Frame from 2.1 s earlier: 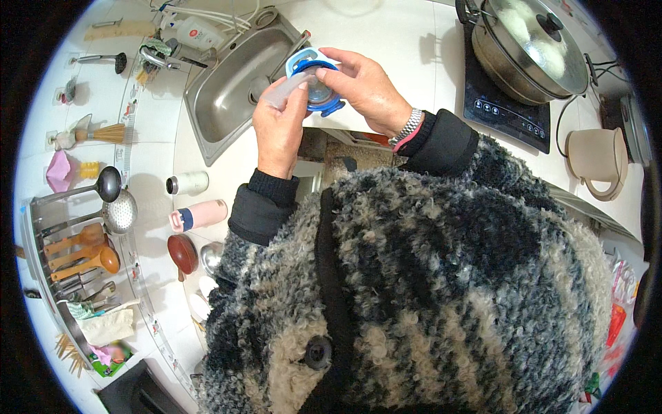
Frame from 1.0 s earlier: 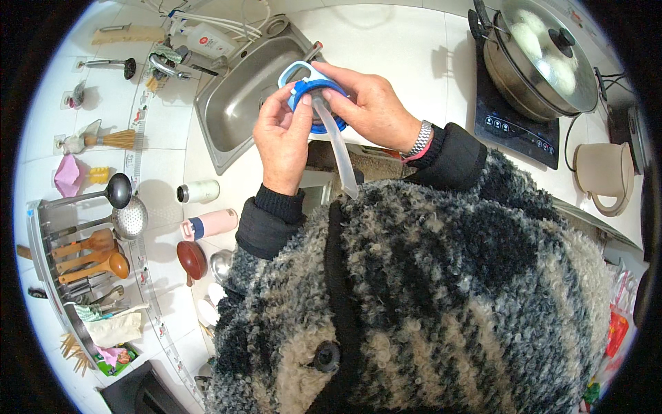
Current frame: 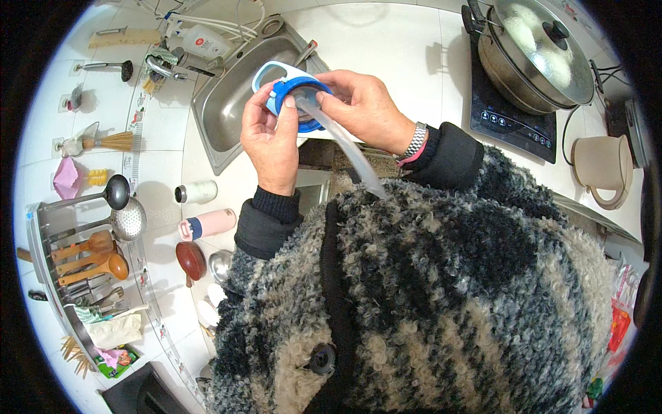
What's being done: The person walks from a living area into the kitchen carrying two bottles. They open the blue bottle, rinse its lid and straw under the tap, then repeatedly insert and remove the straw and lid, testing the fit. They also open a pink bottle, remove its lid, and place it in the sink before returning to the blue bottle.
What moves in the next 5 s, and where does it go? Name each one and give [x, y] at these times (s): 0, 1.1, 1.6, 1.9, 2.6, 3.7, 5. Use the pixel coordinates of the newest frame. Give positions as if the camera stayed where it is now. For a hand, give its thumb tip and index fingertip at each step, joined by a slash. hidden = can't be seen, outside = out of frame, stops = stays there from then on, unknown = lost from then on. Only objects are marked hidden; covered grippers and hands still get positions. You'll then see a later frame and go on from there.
blue bottle lid with clear straw: [298, 97] [298, 108] [308, 105] stops
left hand: [285, 100]/[272, 83] [302, 116]/[281, 83] [311, 122]/[284, 81] [315, 115]/[290, 85] [312, 114]/[295, 82] [294, 109]/[286, 91] [301, 110]/[288, 89]

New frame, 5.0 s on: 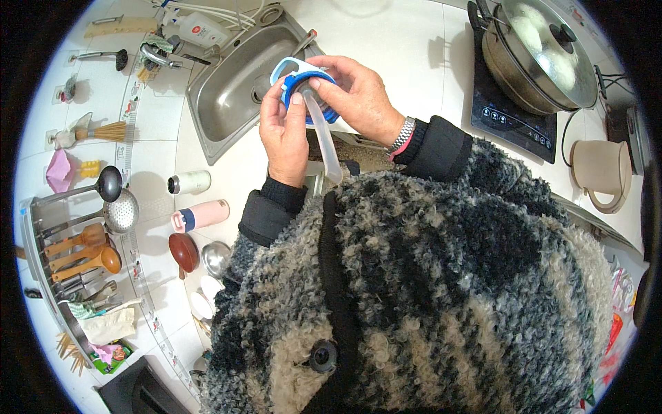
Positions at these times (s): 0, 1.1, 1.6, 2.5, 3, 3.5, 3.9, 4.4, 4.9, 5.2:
blue bottle lid with clear straw: [307, 90] [312, 89] [307, 92] [316, 93] [319, 91] [315, 95] [315, 98] stops
left hand: [299, 96]/[285, 76] [325, 107]/[298, 72] [314, 106]/[292, 74] [322, 104]/[301, 75] [313, 97]/[300, 75] [304, 97]/[301, 84] [303, 95]/[302, 89] [302, 99]/[292, 73] [306, 99]/[296, 82] [305, 106]/[293, 82]
right hand: [311, 83]/[308, 64] [317, 86]/[318, 62] [317, 94]/[312, 67] [318, 85]/[319, 69] [321, 84]/[324, 69] [321, 90]/[320, 71] [321, 91]/[320, 75] [321, 95]/[316, 75] [328, 106]/[312, 73] [324, 102]/[311, 80]

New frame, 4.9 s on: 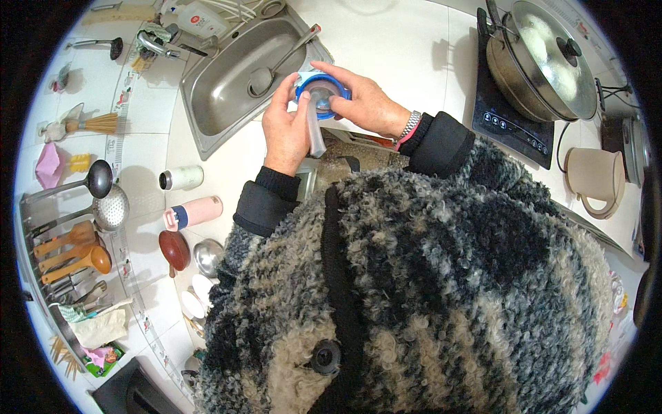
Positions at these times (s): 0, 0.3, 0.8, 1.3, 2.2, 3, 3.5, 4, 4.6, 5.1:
blue bottle lid with clear straw: [320, 93] [316, 96] [317, 93] [323, 111] [324, 92] [313, 99] [317, 98] [319, 100] [318, 102] [316, 98]
left hand: [306, 93]/[296, 75] [305, 100]/[294, 75] [307, 96]/[300, 74] [314, 104]/[302, 75] [315, 93]/[310, 76] [308, 91]/[300, 82] [312, 89]/[302, 83] [317, 90]/[311, 78] [319, 92]/[308, 84] [312, 88]/[301, 81]
right hand: [329, 100]/[313, 67] [325, 96]/[313, 73] [324, 85]/[310, 73] [323, 104]/[312, 85] [336, 87]/[326, 65] [324, 96]/[315, 77] [330, 92]/[325, 82] [327, 92]/[328, 89] [326, 97]/[327, 88] [326, 95]/[322, 85]

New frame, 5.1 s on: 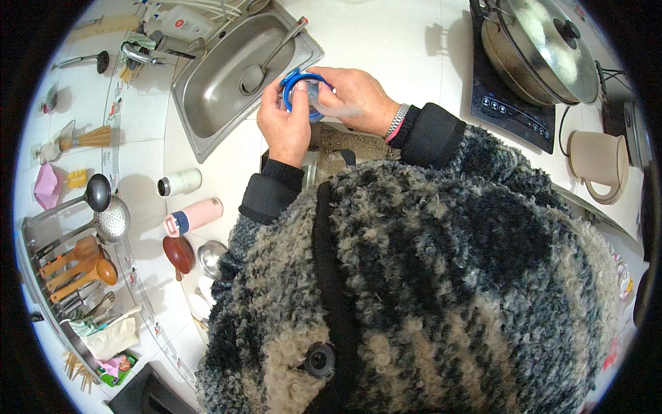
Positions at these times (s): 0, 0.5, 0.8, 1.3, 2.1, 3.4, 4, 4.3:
blue bottle lid with clear straw: [306, 93] [307, 91] [304, 102] [298, 108] [268, 115] [221, 289] [231, 311] [228, 298]
left hand: [302, 84]/[290, 77] [299, 84]/[294, 75] [307, 102]/[306, 88] [305, 108]/[303, 92] [294, 109]/[296, 100] [227, 254]/[228, 231] [245, 272]/[240, 256] [244, 261]/[238, 246]
right hand: [316, 90]/[312, 80] [319, 89]/[308, 75] [320, 94]/[309, 77] [322, 107]/[305, 81] [303, 106]/[298, 91] [235, 230]/[233, 216] [244, 264]/[241, 249] [242, 249]/[240, 238]

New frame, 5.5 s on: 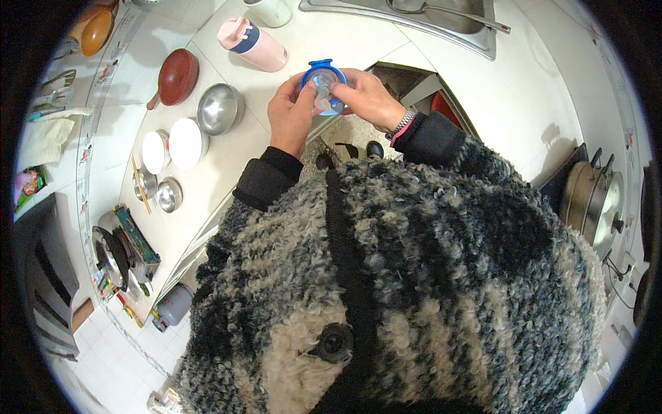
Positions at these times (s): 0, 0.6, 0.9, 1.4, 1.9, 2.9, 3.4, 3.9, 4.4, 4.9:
blue bottle lid with clear straw: [324, 88] [287, 100] [266, 107] [255, 91] stops
pink thermos bottle: [266, 53] [266, 53] [266, 53] [266, 53] [258, 47] [202, 112] [240, 42] [262, 44] outside [486, 38]
pink and navy bottle lid: [238, 34] [238, 34] [238, 34] [238, 34] [246, 16] hidden hidden hidden hidden hidden
left hand: [312, 84]/[310, 76] [285, 104]/[281, 97] [238, 111]/[242, 108] [210, 69]/[213, 63] [220, 53]/[211, 44] [281, 149]/[306, 49] [291, 65]/[252, 2] [304, 75]/[281, 2] [393, 27]/outside [483, 74]/[483, 21]
right hand: [329, 88]/[325, 81] [305, 88]/[311, 90] [281, 93]/[288, 90] [276, 45]/[297, 21] [253, 17]/[270, 6] outside/[142, 46] outside outside unknown

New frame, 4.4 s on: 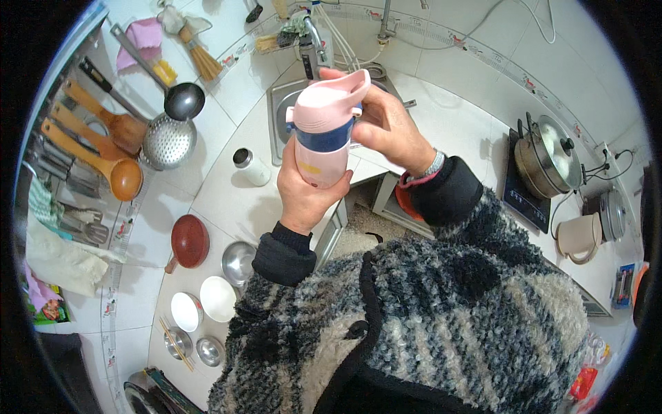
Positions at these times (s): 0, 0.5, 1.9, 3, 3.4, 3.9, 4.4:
pink thermos bottle: [322, 161] [396, 149] [315, 119] [296, 97] [298, 82] [310, 90] [338, 101]
pink and navy bottle lid: [327, 110] [459, 42] [454, 68] [477, 83] [489, 82] [488, 85] [448, 84]
left hand: [350, 175]/[310, 134] [413, 169]/[397, 127] [321, 135]/[310, 109] [295, 101]/[301, 89] [298, 81]/[302, 75] [303, 98]/[308, 80] [372, 119]/[340, 84]
right hand: [350, 111]/[319, 78] [431, 6]/[403, 18] [459, 70]/[447, 57] [467, 84]/[461, 74] [481, 81]/[452, 64] [478, 82]/[455, 67] [451, 88]/[434, 79]

